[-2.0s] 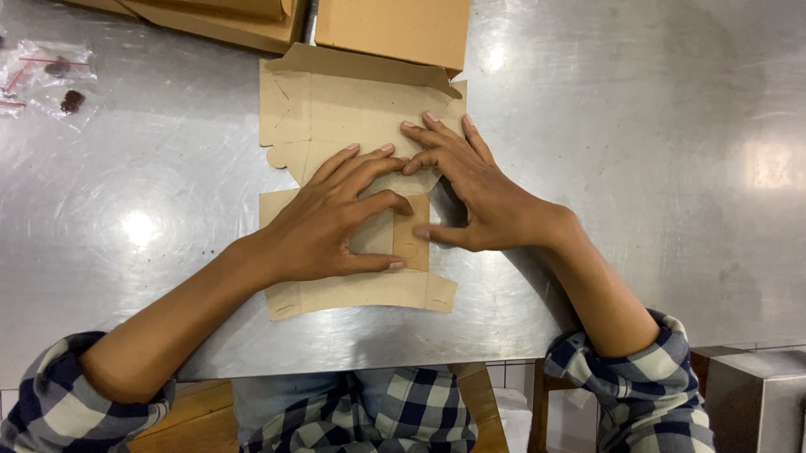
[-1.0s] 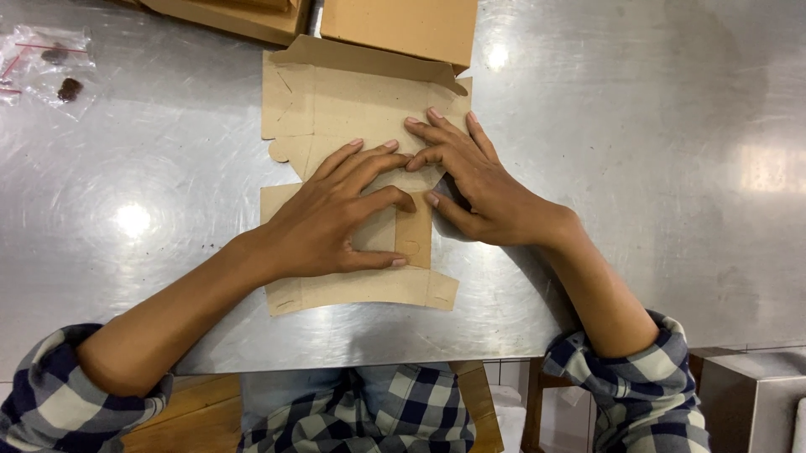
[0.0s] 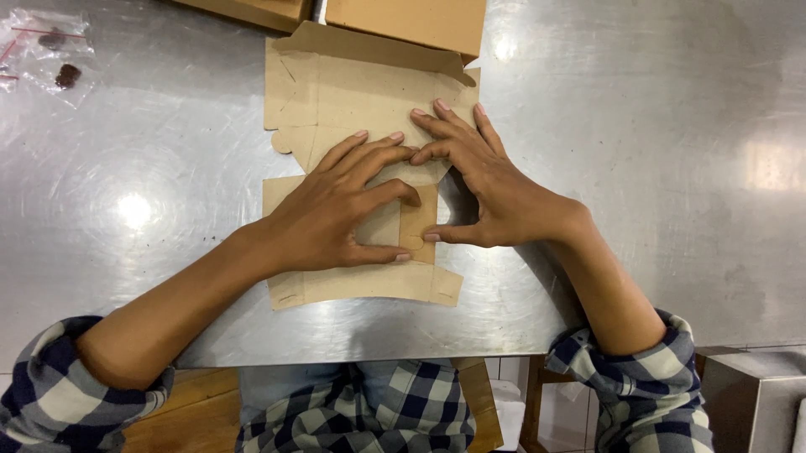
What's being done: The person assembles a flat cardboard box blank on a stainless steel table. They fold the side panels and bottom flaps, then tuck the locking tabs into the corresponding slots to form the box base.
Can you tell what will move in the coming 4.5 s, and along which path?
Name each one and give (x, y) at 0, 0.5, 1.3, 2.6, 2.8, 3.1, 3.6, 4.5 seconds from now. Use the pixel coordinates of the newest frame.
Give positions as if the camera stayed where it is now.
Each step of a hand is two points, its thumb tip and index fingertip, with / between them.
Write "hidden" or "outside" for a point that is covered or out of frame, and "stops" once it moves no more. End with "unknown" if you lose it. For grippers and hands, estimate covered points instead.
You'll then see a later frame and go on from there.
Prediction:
right hand: (424, 238)/(410, 163) (431, 186)/(414, 164) (423, 247)/(411, 163) (423, 241)/(412, 163) (423, 260)/(409, 164) (423, 256)/(410, 164) (427, 211)/(411, 163) (431, 208)/(413, 162)

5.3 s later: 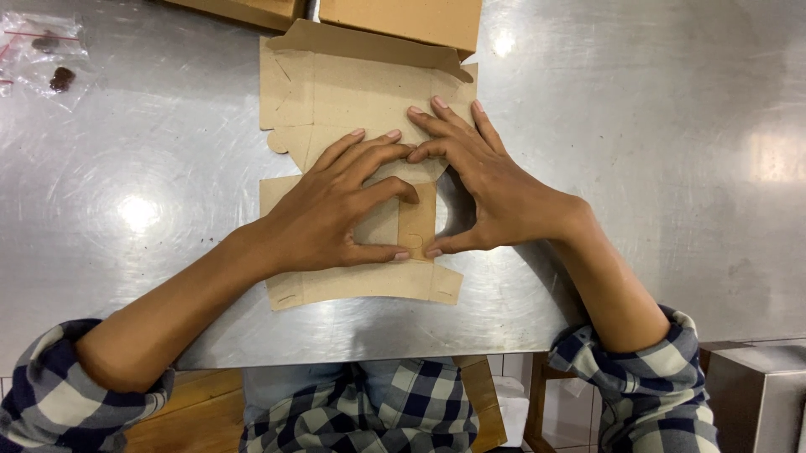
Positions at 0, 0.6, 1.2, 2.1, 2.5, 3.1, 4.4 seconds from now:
flat brown cardboard box blank: (365, 167) (366, 167) (360, 174) (337, 177) (344, 176) (352, 171) (356, 168)
left hand: (410, 257)/(413, 204) (411, 258)/(414, 202) (245, 191)/(246, 166) (271, 203)/(261, 190) (284, 197)/(282, 178) (287, 178)/(284, 170) (289, 228)/(294, 177)
right hand: (424, 260)/(406, 160) (423, 243)/(408, 159) (425, 194)/(405, 151) (410, 239)/(327, 168) (394, 243)/(325, 175) (374, 232)/(323, 224) (380, 233)/(326, 221)

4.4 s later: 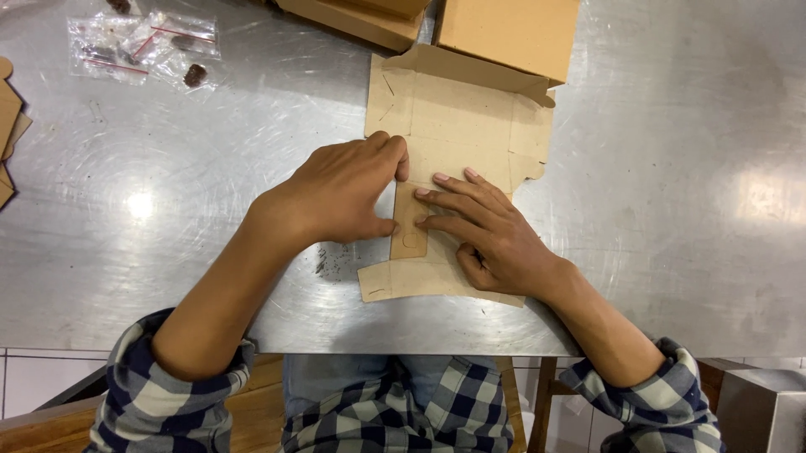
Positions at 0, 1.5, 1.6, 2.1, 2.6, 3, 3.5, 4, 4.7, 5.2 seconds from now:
left hand: (386, 228)/(395, 182) (387, 248)/(398, 183) (386, 239)/(397, 180) (387, 189)/(391, 178) (386, 204)/(392, 180) (388, 250)/(400, 187) (389, 211)/(394, 179) (389, 188)/(394, 170) (389, 232)/(396, 179) (389, 254)/(406, 175)

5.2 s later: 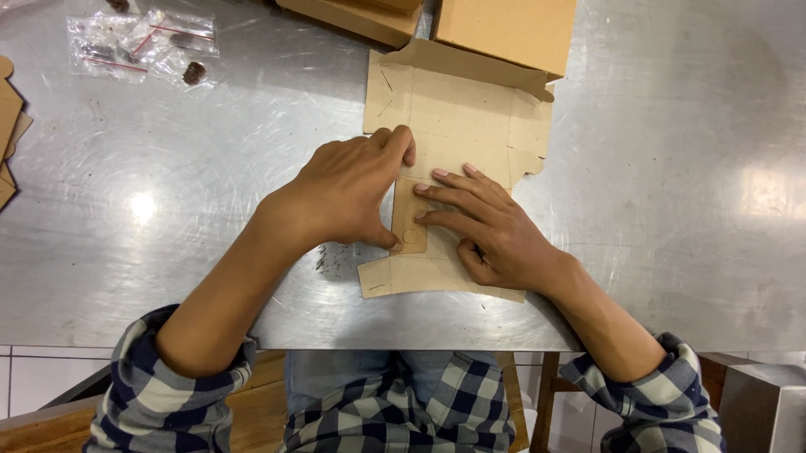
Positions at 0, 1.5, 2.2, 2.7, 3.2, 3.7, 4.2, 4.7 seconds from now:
left hand: (389, 250)/(405, 170) (388, 212)/(399, 168) (382, 248)/(410, 165) (384, 228)/(406, 163) (389, 199)/(401, 164) (390, 181)/(398, 158) (386, 202)/(399, 160) (385, 239)/(404, 164)

